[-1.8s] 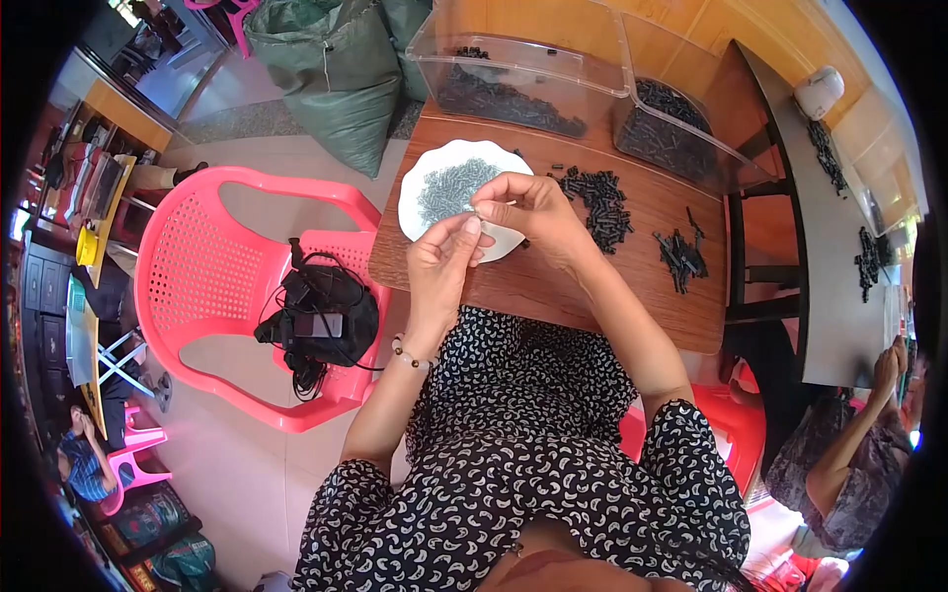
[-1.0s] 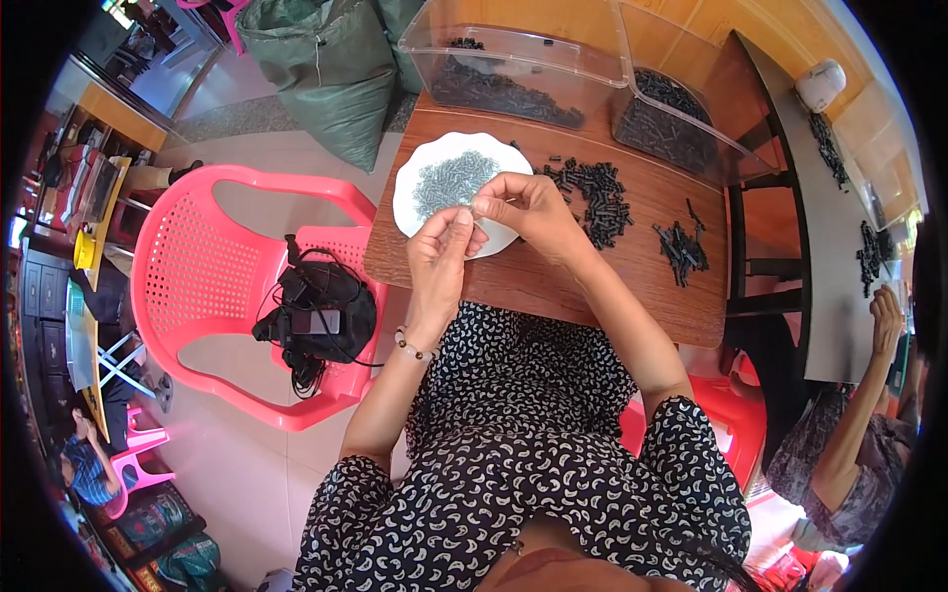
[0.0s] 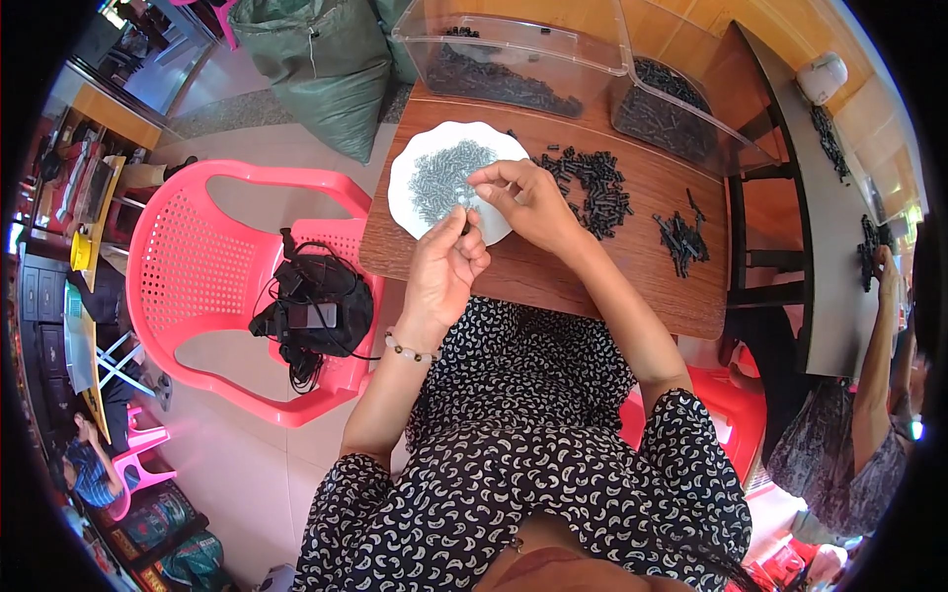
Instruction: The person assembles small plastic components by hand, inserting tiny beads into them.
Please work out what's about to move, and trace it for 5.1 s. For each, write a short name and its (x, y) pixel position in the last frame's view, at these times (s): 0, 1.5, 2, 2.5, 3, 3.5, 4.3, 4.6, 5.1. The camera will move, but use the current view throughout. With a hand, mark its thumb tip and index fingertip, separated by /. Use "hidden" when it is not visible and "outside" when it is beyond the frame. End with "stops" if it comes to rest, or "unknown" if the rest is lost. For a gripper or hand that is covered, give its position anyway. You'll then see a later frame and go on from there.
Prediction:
small black plastic tube: (467, 226) (550, 284) (556, 287) (564, 298) (554, 296) (547, 294) (546, 289) (565, 286) (566, 290)
small black plastic plunger: hidden hidden hidden hidden hidden (579, 232) (577, 235) (587, 273) (589, 290)
left hand: (457, 210)/(474, 219) (541, 275)/(562, 272) (543, 276)/(563, 271) (551, 291)/(573, 296) (543, 297)/(556, 296) (537, 292)/(552, 290) (536, 285)/(551, 286) (553, 285)/(568, 285) (551, 292)/(565, 292)
right hand: (481, 188)/(478, 186) (577, 293)/(574, 285) (571, 296)/(576, 282) (584, 308)/(587, 297) (580, 308)/(581, 295) (601, 242)/(599, 232) (588, 246)/(590, 237) (597, 276)/(592, 270) (580, 307)/(583, 293)

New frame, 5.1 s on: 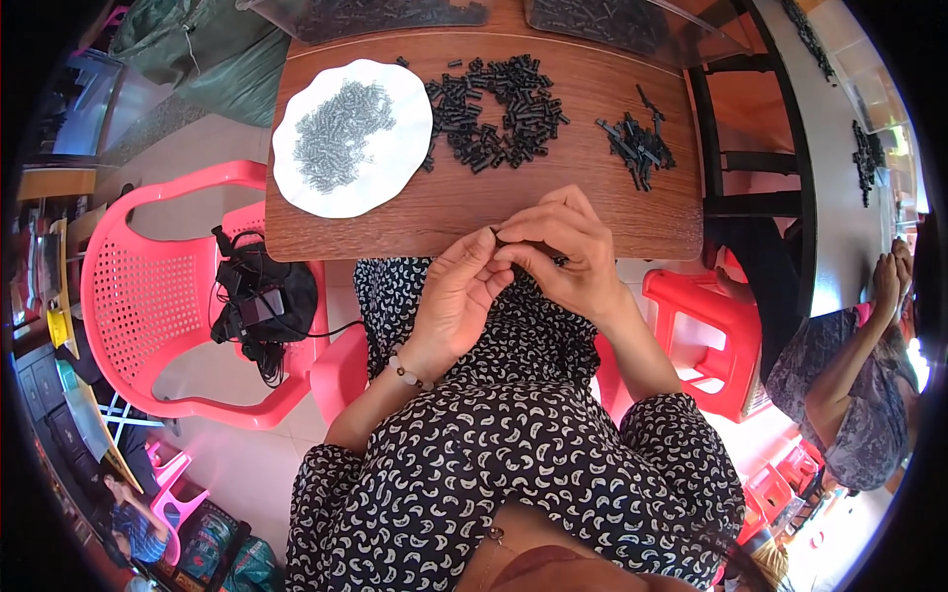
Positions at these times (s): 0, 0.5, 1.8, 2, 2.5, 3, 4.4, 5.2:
small black plastic tube: (495, 232) (493, 238) (495, 250) (494, 253) (493, 258) (504, 273) (502, 262) hidden
small black plastic plunger: (518, 231) (523, 252) (509, 262) (508, 265) (507, 269) (515, 283) (514, 272) hidden
left hand: (476, 238)/(494, 234) (478, 241)/(501, 224) (484, 259)/(501, 245) (485, 263)/(504, 251) (483, 264)/(505, 260) (490, 282)/(508, 274) (491, 272)/(512, 251) (473, 236)/(496, 229)
right hand: (512, 252)/(510, 236) (532, 263)/(532, 246) (513, 275)/(518, 261) (510, 277)/(517, 266) (509, 277)/(517, 250) (515, 306)/(491, 265) (522, 277)/(533, 257) outside

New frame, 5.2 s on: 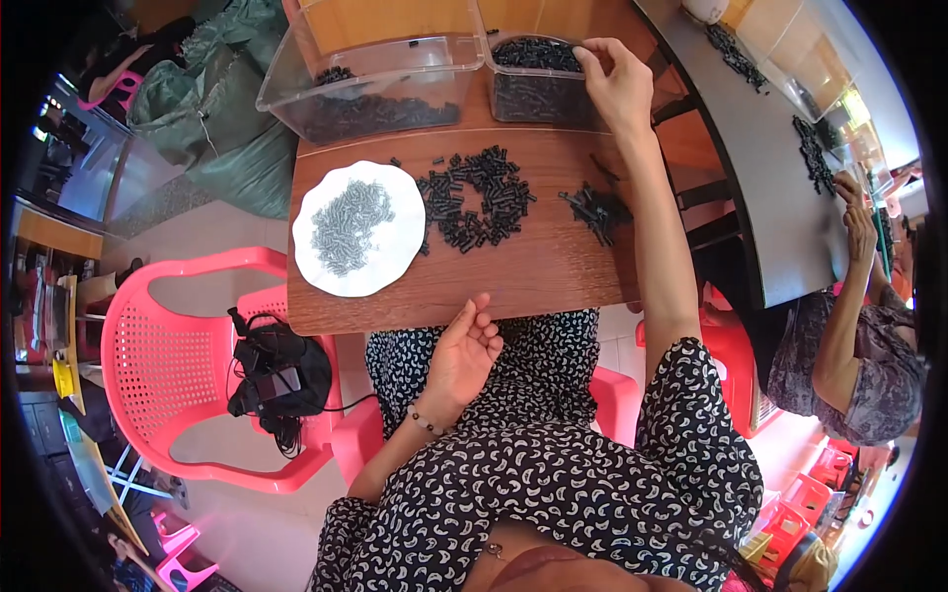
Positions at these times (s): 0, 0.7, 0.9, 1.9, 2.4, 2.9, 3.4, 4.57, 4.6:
small black plastic tube: hidden (522, 228) (522, 228) (461, 308) (433, 308) (426, 308) (442, 313) (479, 321) (479, 320)
tiny silver spring: hidden hidden hidden hidden hidden (410, 286) (444, 308) hidden hidden
left hand: (467, 305)/(485, 297) (473, 308)/(490, 303) (474, 310)/(492, 306) (446, 310)/(459, 303) (427, 313)/(441, 295) (415, 313)/(426, 299) (425, 314)/(442, 303) (465, 324)/(484, 314) (464, 322)/(482, 313)
right hand: (581, 53)/(590, 48) (526, 236)/(529, 223) (525, 236)/(528, 227) (421, 237)/(415, 229) (390, 242)/(390, 235) (423, 276)/(425, 265) (462, 308)/(460, 295) (498, 328)/(497, 316) (499, 323)/(499, 311)

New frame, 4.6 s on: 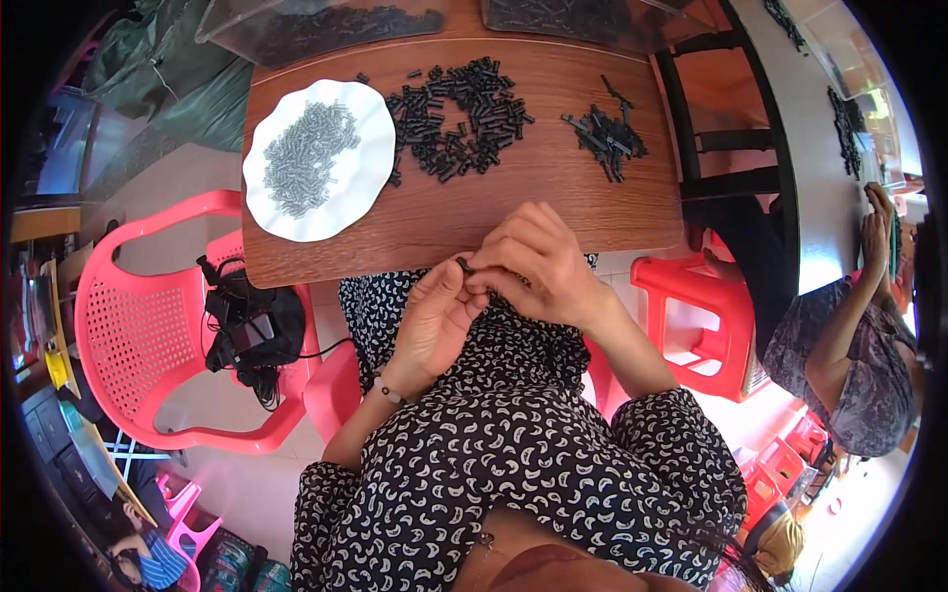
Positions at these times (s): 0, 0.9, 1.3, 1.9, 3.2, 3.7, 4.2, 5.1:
small black plastic tube: (464, 265) (452, 260) (452, 259) (457, 255) (474, 260) (471, 268) (478, 281) (486, 292)
small black plastic plunger: hidden (489, 169) (489, 169) (507, 222) (490, 272) (487, 278) (490, 293) (495, 300)
left hand: (445, 268)/(468, 256) (434, 257)/(456, 254) (434, 256)/(456, 256) (439, 255)/(465, 247) (458, 263)/(475, 255) (459, 275)/(476, 264) (470, 290)/(488, 290) (471, 300)/(494, 296)
right hand: (487, 272)/(488, 258) (511, 172)/(521, 162) (511, 167)/(508, 153) (514, 231)/(512, 215) (499, 285)/(501, 274) (493, 288)/(498, 283) (493, 303)/(493, 276) (488, 315)/(474, 285)

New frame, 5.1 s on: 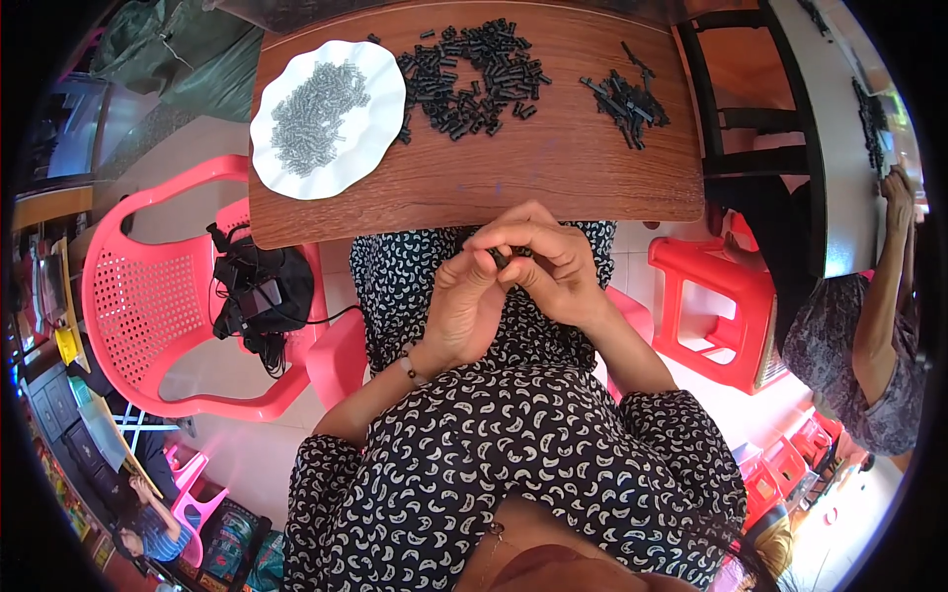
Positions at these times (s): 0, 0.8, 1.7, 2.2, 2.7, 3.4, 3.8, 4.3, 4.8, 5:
small black plastic tube: (495, 255) (512, 152) hidden hidden hidden hidden hidden hidden hidden hidden
small black plastic plunger: (504, 263) (525, 153) hidden hidden hidden hidden hidden hidden hidden hidden
small black plastic tube: hidden hidden hidden (532, 85) (459, 181) (435, 215) (431, 212) (397, 203) (370, 171) (366, 164)
tiny silver spring: hidden hidden hidden hidden hidden hidden hidden (333, 122) (349, 160) (348, 158)
left hand: (479, 262)/(503, 260) (454, 205)/(479, 187) (459, 202)/(483, 193) (459, 205)/(482, 197) (446, 191)/(461, 169) (416, 217)/(433, 208) (413, 215)/(429, 206) (376, 207)/(398, 198) (349, 183)/(370, 169) (341, 173)/(365, 159)
right hand: (496, 279)/(482, 247) (531, 161)/(544, 148) (563, 84)/(557, 74) (548, 93)/(544, 84) (491, 177)/(481, 164) (369, 132)/(361, 118) (359, 120)/(357, 117) (338, 123)/(350, 128) (347, 143)/(352, 149) (346, 142)/(350, 148)

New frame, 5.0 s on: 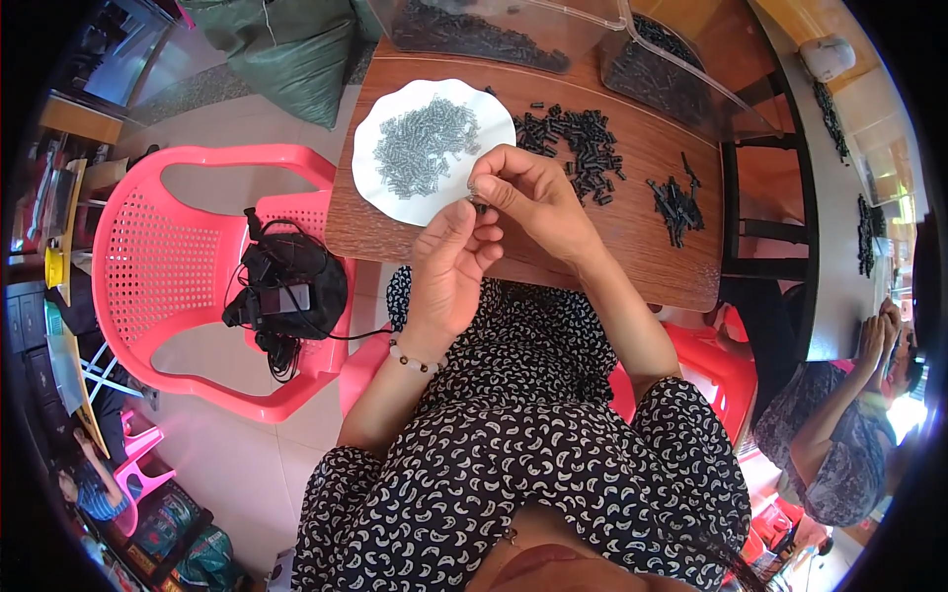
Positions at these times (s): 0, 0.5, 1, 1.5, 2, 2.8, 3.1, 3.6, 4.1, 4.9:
small black plastic tube: (480, 207) hidden hidden hidden (508, 218) (560, 275) (566, 276) (555, 267) stops
tiny silver spring: (474, 198) (455, 164) (444, 154) (460, 172) (512, 214) hidden hidden hidden hidden hidden
left hand: (457, 208)/(477, 203) (445, 174)/(451, 172) (437, 167)/(445, 166) (449, 178)/(461, 175) (489, 210)/(509, 210) (551, 272)/(565, 267) (555, 269)/(569, 273) (541, 264)/(557, 263) stops
right hand: (479, 185)/(475, 190) (466, 152)/(465, 163) (452, 149)/(452, 145) (468, 174)/(473, 168) (529, 223)/(533, 212) (577, 287)/(584, 275) (580, 286)/(589, 278) (613, 214)/(626, 202) (601, 199)/(612, 190) (601, 217)/(604, 200)

